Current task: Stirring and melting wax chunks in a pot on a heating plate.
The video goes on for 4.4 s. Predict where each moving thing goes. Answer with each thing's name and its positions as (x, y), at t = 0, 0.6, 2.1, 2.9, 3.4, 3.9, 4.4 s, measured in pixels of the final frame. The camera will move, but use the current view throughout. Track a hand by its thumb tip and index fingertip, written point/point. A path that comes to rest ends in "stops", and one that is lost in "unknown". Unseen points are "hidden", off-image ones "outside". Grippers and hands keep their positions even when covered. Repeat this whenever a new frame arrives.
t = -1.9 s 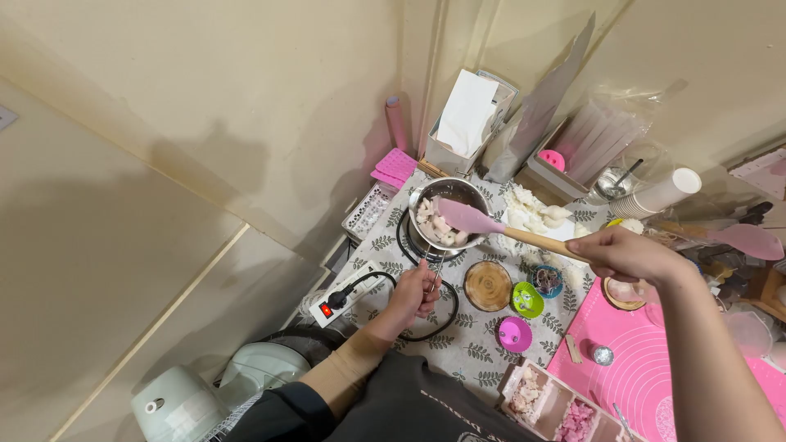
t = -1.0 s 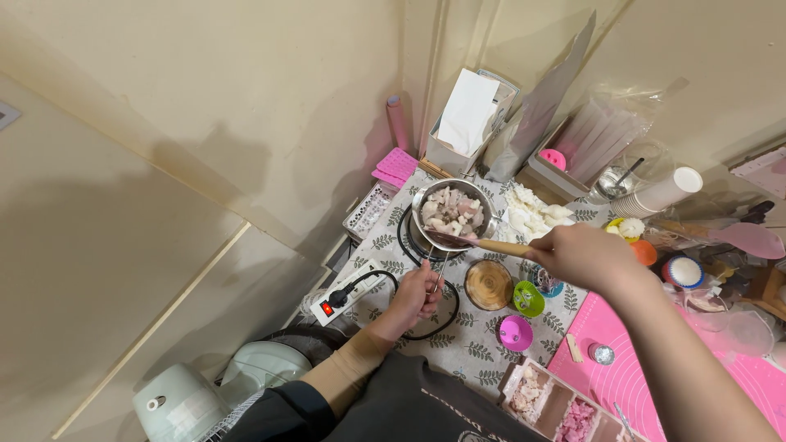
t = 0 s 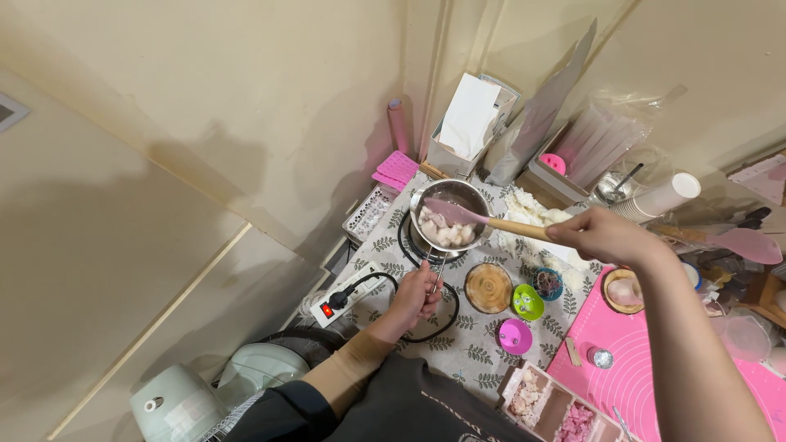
pink spatula with wooden handle: (496, 223) (508, 246) (507, 224) (491, 247) (506, 250) (490, 239) (502, 235)
right hand: (550, 235)/(561, 249) (564, 253)/(564, 248) (563, 237)/(573, 255) (526, 261)/(535, 265) (546, 263)/(563, 270) (524, 257)/(532, 258) (540, 257)/(557, 261)

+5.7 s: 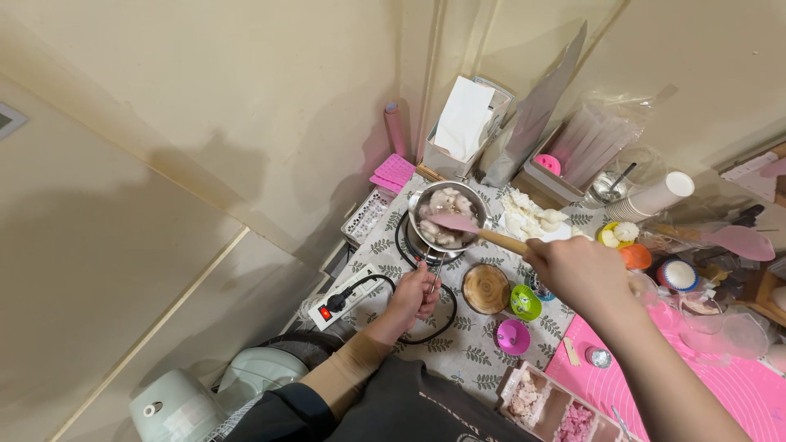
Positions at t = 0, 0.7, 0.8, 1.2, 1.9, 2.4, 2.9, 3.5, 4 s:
pink spatula with wooden handle: (488, 235) (500, 253) (487, 249) (498, 244) (494, 235) (501, 240) (505, 246) (491, 258) (493, 260)
right hand: (527, 259)/(536, 254) (540, 276)/(562, 282) (530, 273)/(537, 269) (546, 267)/(552, 259) (533, 261)/(543, 257) (539, 261)/(556, 266) (539, 271)/(552, 274) (524, 283)/(535, 288) (520, 281)/(531, 288)

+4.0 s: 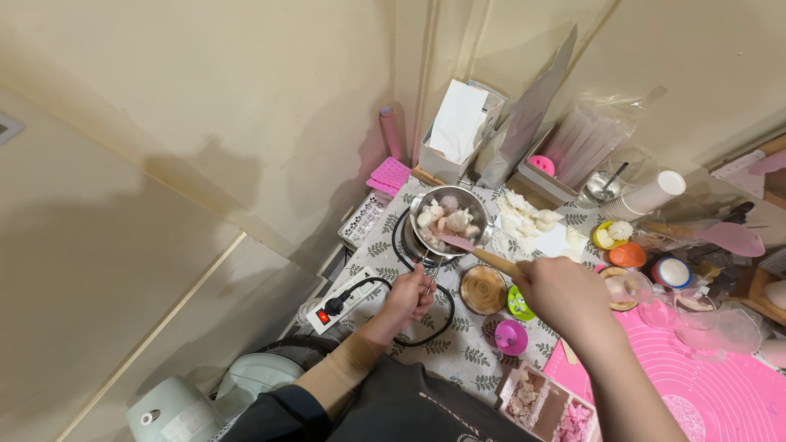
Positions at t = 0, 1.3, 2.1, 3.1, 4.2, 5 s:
pink spatula with wooden handle: (489, 258) (484, 252) (477, 234) (486, 247) stops
right hand: (516, 278)/(527, 285) (512, 271)/(524, 278) (508, 255)/(517, 259) (515, 270)/(524, 275) (507, 267)/(512, 268) (515, 272)/(524, 275)

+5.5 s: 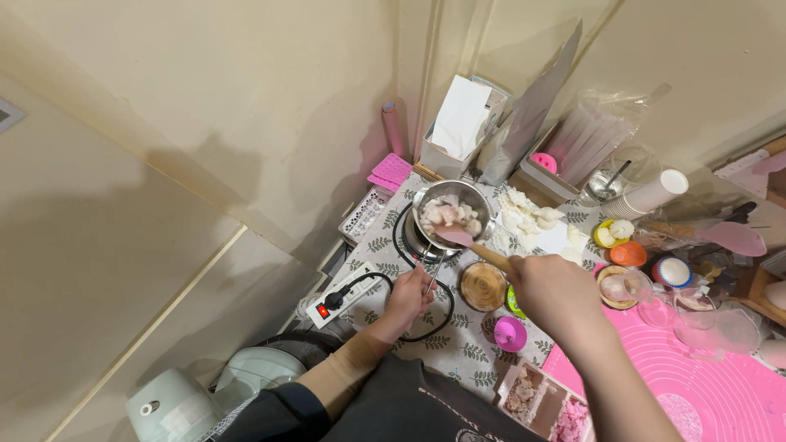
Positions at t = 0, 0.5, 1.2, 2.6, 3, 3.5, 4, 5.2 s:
pink spatula with wooden handle: (481, 250) (480, 246) (484, 244) (484, 233) (486, 229) (492, 228) (482, 224) (493, 239)
left hand: (419, 264)/(431, 286) (434, 255)/(444, 274) (423, 254)/(435, 280) stops
right hand: (511, 276)/(513, 276) (519, 283)/(501, 256) (525, 275)/(508, 256) (521, 261)/(506, 243) (524, 263)/(506, 239) (526, 261)/(514, 245) (522, 256)/(509, 242) (546, 273)/(536, 256)

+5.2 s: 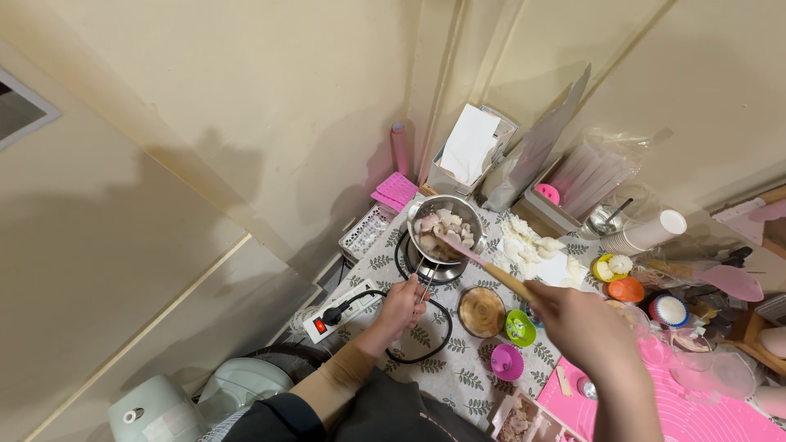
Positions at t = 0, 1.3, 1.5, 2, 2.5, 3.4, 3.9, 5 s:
pink spatula with wooden handle: (489, 268) (484, 271) (472, 266) (495, 272) (472, 252) (494, 250) (485, 264) (508, 278)
right hand: (538, 305)/(529, 287) (529, 290)/(509, 278) (501, 282)/(492, 277) (538, 288)/(524, 283) (510, 274)/(504, 269) (519, 260)/(532, 263) (513, 290)/(520, 295) (558, 322)/(557, 305)

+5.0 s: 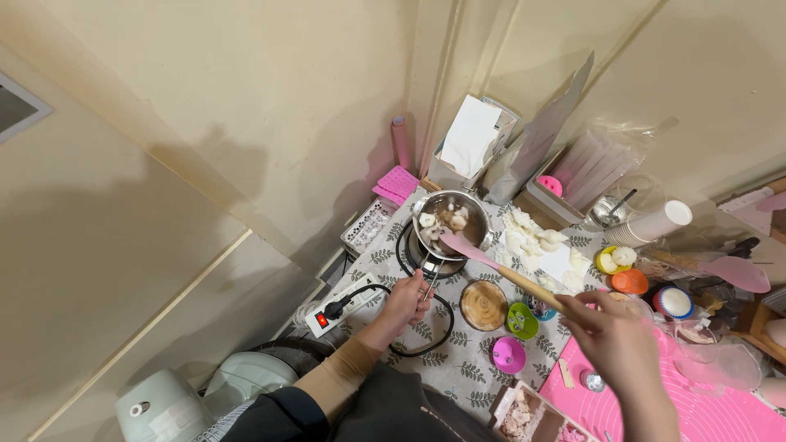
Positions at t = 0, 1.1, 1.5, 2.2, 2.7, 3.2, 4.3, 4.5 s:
pink spatula with wooden handle: (510, 273) (486, 259) (485, 249) (472, 244) (485, 256) (481, 249) (481, 250) (496, 255)
right hand: (559, 317)/(558, 300) (535, 275)/(516, 267) (526, 268)/(535, 273) (524, 265)/(498, 251) (550, 287)/(515, 265) (513, 275)/(502, 260) (510, 278)/(502, 266) (526, 277)/(518, 270)

